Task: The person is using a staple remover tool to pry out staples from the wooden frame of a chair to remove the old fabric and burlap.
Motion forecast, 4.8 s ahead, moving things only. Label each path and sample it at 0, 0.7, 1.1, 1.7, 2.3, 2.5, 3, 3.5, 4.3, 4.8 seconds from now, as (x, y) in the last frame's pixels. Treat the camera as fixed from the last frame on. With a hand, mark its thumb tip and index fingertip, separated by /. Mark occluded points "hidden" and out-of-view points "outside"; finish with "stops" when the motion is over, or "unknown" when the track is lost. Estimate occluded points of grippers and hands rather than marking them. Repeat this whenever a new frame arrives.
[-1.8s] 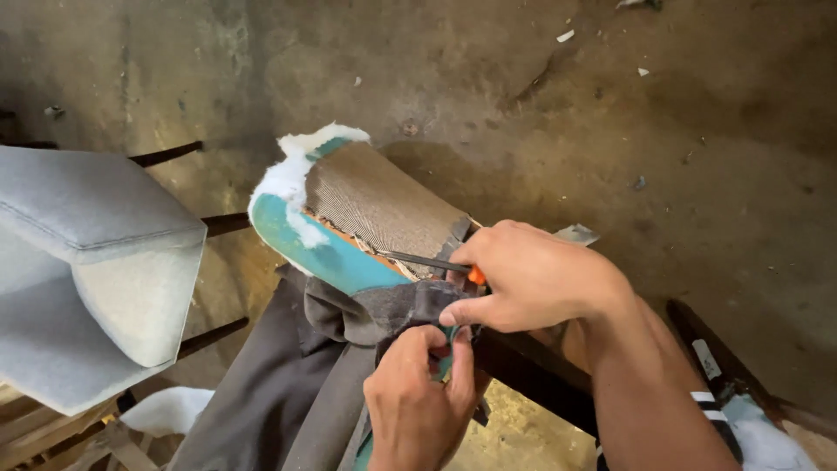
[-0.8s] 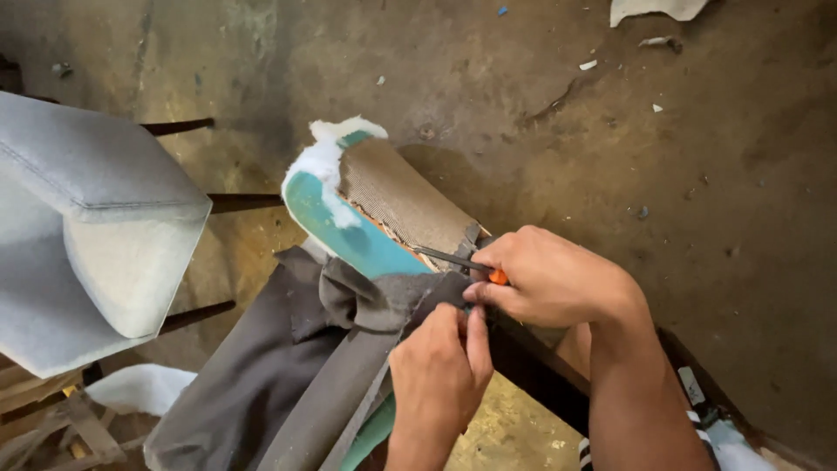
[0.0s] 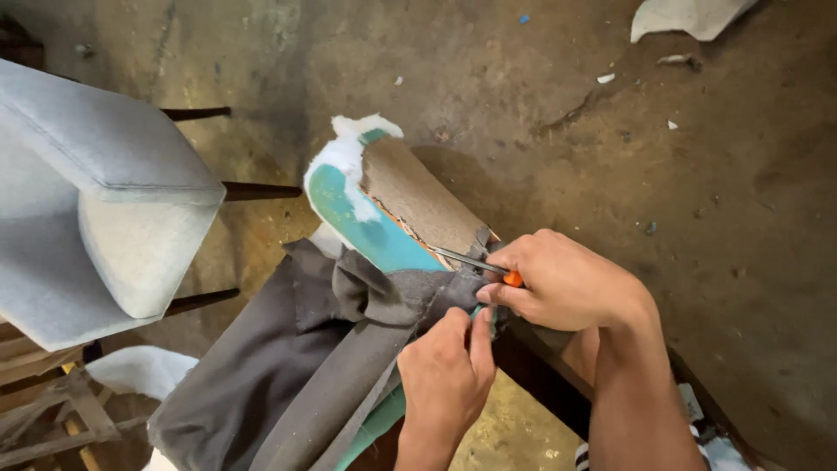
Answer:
partly stripped chair with teal foam: (369, 311) (361, 318) (357, 316) (352, 326) (346, 328) (346, 324) (352, 320) (350, 322) (344, 329) (336, 336)
dark gray upholstery fabric: (303, 364) (297, 373) (289, 370) (282, 380) (280, 384) (278, 380) (287, 377) (281, 379) (281, 391) (270, 402)
left hand: (485, 317)/(465, 351) (488, 354)/(482, 324) (469, 366)/(460, 362) (472, 356)/(469, 348) (460, 368)/(465, 340) (463, 364)/(461, 357) (459, 374)/(468, 337) (449, 377)/(449, 375) (452, 359)/(436, 387) (449, 383)/(458, 353)

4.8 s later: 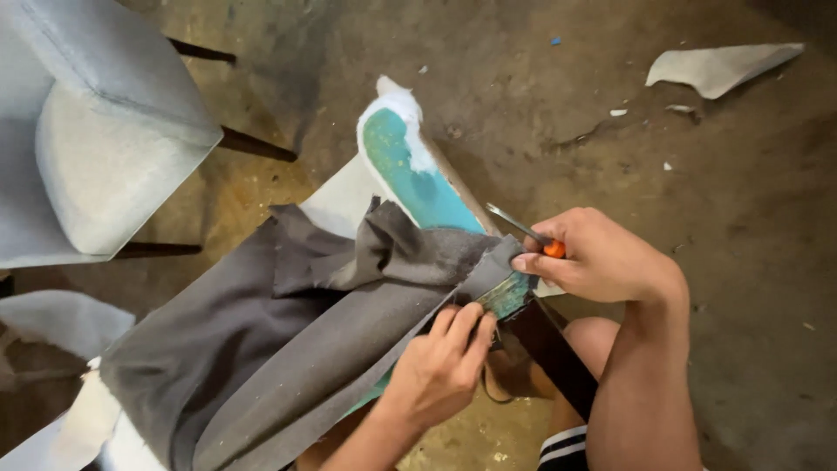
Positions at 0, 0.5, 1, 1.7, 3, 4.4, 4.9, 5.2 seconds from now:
orange-handled staple remover: (539, 238) (539, 240) (538, 241) (539, 241) (539, 240) (541, 240) (520, 229) (520, 233)
partly stripped chair with teal foam: (366, 277) (375, 273) (369, 272) (368, 282) (354, 290) (348, 291) (338, 297) (333, 296)
dark gray upholstery fabric: (288, 330) (300, 324) (292, 322) (292, 333) (274, 341) (278, 342) (272, 347) (269, 345)
left hand: (478, 340)/(490, 313) (466, 342)/(484, 317) (464, 358)/(448, 352) (452, 334)/(443, 342) (441, 361)/(446, 343) (414, 376)/(417, 358) (416, 368)/(408, 367) (412, 378)/(420, 361)
right hand: (517, 262)/(563, 274) (520, 262)/(559, 276) (519, 263)/(558, 276) (518, 264)/(567, 275) (515, 264)/(558, 278) (518, 264)/(557, 281) (490, 263)/(551, 263) (491, 258)/(545, 267)

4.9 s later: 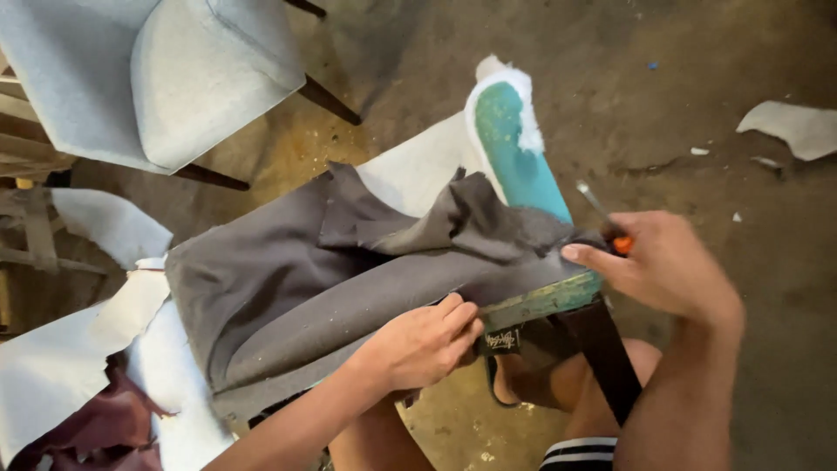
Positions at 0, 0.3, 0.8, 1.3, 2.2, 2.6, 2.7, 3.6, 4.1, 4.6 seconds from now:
orange-handled staple remover: (611, 228) (608, 232) (610, 231) (611, 230) (615, 230) (619, 229) (620, 231) (497, 267) (507, 249) hidden
partly stripped chair with teal foam: (412, 251) (409, 248) (415, 248) (412, 251) (400, 257) (394, 261) (394, 262) (350, 270) (364, 260) (364, 271)
dark gray upholstery fabric: (343, 281) (342, 278) (341, 278) (342, 280) (332, 286) (332, 291) (332, 292) (293, 299) (306, 283) (299, 295)
left hand: (472, 336)/(462, 333) (471, 342)/(480, 329) (481, 341)/(476, 334) (470, 347)/(477, 324) (450, 346)/(446, 338) (437, 355)/(424, 357) (441, 354)/(441, 345) (413, 355)/(414, 345) (405, 358)/(426, 344) (420, 360)/(436, 339)
right hand: (569, 254)/(634, 267) (571, 250)/(626, 270) (570, 249)/(630, 264) (570, 250)/(628, 269) (576, 249)/(635, 269) (577, 248)/(627, 275) (577, 248)/(632, 276) (458, 322)/(472, 258) (409, 301)/(444, 284) (411, 302)/(447, 285)

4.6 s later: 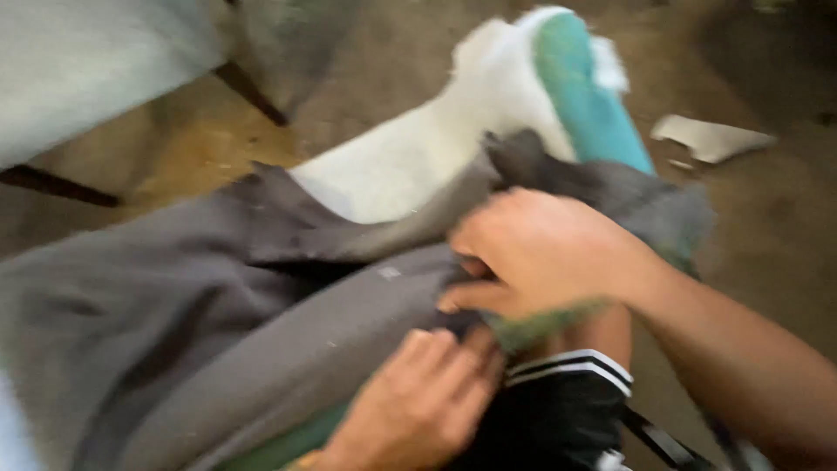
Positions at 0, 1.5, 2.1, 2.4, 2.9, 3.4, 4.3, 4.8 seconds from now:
orange-handled staple remover: hidden (488, 293) (434, 256) (460, 278) (465, 256) (460, 256) (450, 266) (465, 259)
partly stripped chair with teal foam: (373, 262) (356, 291) (355, 279) (362, 290) (361, 293) (360, 297) (350, 307) (365, 264)
dark gray upholstery fabric: (268, 307) (258, 347) (258, 333) (255, 349) (258, 351) (253, 353) (236, 360) (254, 309)
left hand: (485, 380)/(496, 346) (481, 403)/(468, 395) (475, 410)/(476, 381) (473, 414)/(468, 407) (466, 404)/(447, 401) (445, 390)/(449, 373) (448, 371)/(444, 358) (791, 93)/(800, 75)
right hand: (444, 302)/(494, 271) (468, 317)/(520, 295) (429, 270)/(477, 255) (455, 342)/(479, 276) (454, 313)/(485, 261) (448, 320)/(485, 262) (445, 342)/(488, 266) (461, 327)/(501, 252)

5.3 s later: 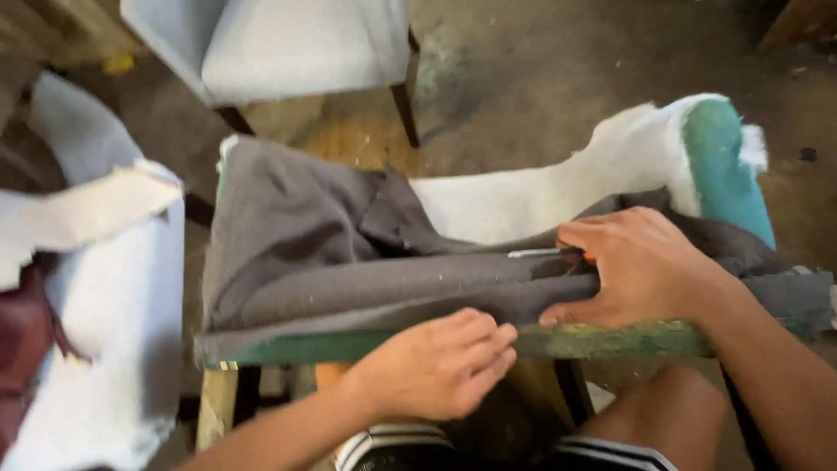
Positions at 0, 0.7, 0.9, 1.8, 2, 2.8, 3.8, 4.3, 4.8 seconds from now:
orange-handled staple remover: (562, 253) (564, 265) (532, 300) (526, 284) (519, 282) (522, 284) (520, 281) (528, 284) (529, 281)
partly stripped chair with teal foam: (490, 255) (478, 250) (478, 243) (479, 243) (487, 242) (475, 240) (484, 238) (485, 237) (491, 236)
dark gray upholstery fabric: (399, 262) (384, 256) (382, 251) (383, 251) (390, 250) (392, 245) (390, 244) (388, 237) (389, 244)
left hand: (504, 361)/(508, 351) (478, 356)/(486, 346) (488, 363)/(505, 345) (486, 356)/(481, 354) (483, 358)/(479, 360) (486, 370)/(482, 354) (475, 354)/(487, 343) (452, 354)/(449, 347) (457, 351)/(432, 365)
right hand: (544, 321)/(582, 259) (527, 315)/(565, 267) (506, 303)/(531, 278) (504, 281)/(544, 278) (502, 284)/(534, 281) (501, 280)/(536, 279) (507, 287)/(527, 279) (502, 288)/(535, 279) (504, 287)/(535, 279)

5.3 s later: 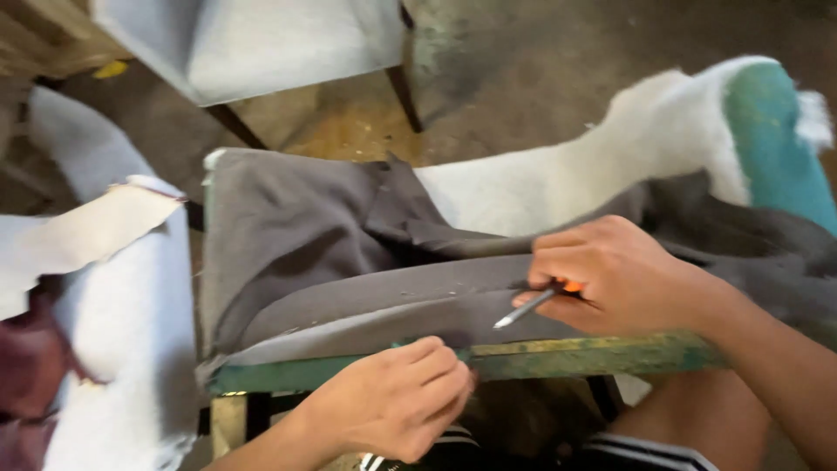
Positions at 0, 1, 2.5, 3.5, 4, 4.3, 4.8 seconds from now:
orange-handled staple remover: (547, 296) (578, 266) (402, 297) (434, 288) stops
partly stripped chair with teal foam: (504, 246) (432, 263) (440, 275) (493, 250) (475, 259) (471, 255) (459, 266)
dark gray upholstery fabric: (399, 262) (346, 275) (331, 287) (372, 268) (356, 275) (358, 274) (347, 285)
left hand: (466, 393)/(455, 390) (470, 357)/(450, 326) (474, 359)/(443, 356) (443, 377)/(438, 383) (452, 402)/(447, 390) (440, 393)/(433, 394) (430, 396)/(430, 382)
right hand: (528, 304)/(555, 291) (534, 277)/(567, 280) (377, 331)/(424, 300) (422, 305)/(450, 294) (424, 302)/(456, 292) (420, 305)/(452, 291) (412, 308)/(455, 292)

